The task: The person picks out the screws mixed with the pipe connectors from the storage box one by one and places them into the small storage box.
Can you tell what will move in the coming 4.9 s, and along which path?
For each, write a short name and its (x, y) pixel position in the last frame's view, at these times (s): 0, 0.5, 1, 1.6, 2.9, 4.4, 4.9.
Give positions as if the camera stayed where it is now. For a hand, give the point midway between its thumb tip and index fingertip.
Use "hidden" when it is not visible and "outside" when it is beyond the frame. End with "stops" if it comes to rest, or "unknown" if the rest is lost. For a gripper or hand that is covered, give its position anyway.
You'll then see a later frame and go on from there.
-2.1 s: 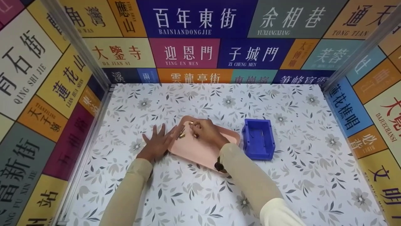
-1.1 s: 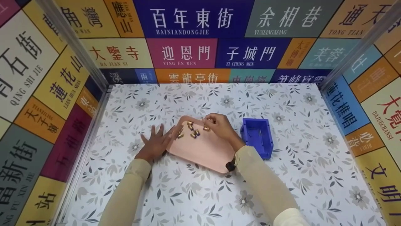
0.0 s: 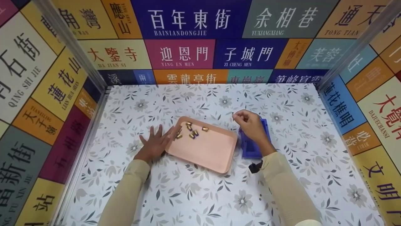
small metal screw: (234, 117) (248, 128) (257, 132) (259, 133) hidden hidden hidden
right hand: (237, 114) (250, 121) (260, 124) (261, 123) (228, 122) (196, 122) (195, 126)

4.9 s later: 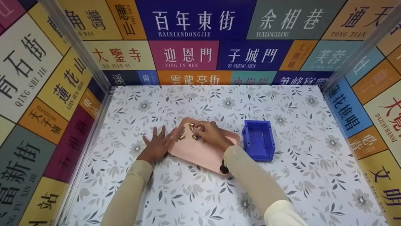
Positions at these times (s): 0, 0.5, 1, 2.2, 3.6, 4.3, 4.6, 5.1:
small metal screw: hidden hidden hidden hidden hidden hidden (210, 126) (238, 124)
right hand: (198, 127) (198, 129) (197, 130) (200, 133) (200, 129) (206, 125) (215, 123) (241, 120)

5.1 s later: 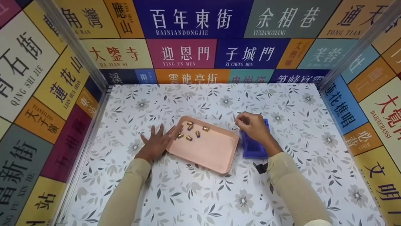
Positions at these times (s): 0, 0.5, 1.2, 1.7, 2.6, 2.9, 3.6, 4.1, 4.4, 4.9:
small metal screw: (236, 122) (260, 130) (260, 131) (259, 131) hidden hidden hidden hidden hidden hidden
right hand: (239, 118) (262, 121) (264, 125) (265, 125) (261, 123) (253, 121) (217, 119) (201, 119) (195, 119) (187, 120)

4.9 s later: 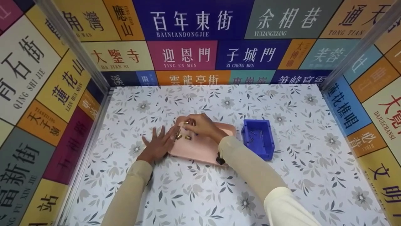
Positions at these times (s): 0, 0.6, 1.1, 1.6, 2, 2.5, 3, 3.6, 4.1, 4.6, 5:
small metal screw: hidden hidden hidden hidden hidden hidden hidden hidden (204, 117) (222, 116) (238, 118)
right hand: (188, 122) (181, 127) (179, 131) (179, 132) (181, 131) (185, 129) (189, 128) (194, 119) (208, 113) (226, 111) (241, 113)

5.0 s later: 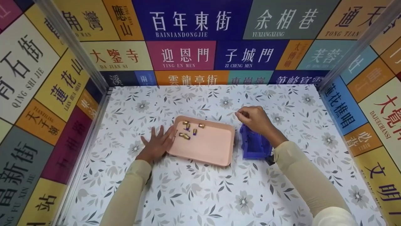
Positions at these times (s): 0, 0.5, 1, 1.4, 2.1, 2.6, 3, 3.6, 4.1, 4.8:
small metal screw: (236, 117) (253, 123) (260, 131) (260, 132) hidden hidden hidden hidden hidden hidden
right hand: (240, 112) (254, 117) (261, 122) (262, 124) (261, 125) (251, 123) (234, 121) (212, 120) (199, 121) (192, 127)

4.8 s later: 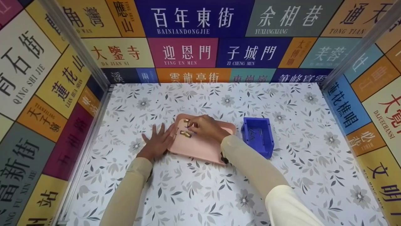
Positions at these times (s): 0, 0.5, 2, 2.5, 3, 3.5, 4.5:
small metal screw: hidden hidden hidden hidden (199, 115) (224, 110) (262, 121)
right hand: (193, 125) (190, 127) (192, 127) (194, 123) (205, 114) (230, 109) (267, 120)

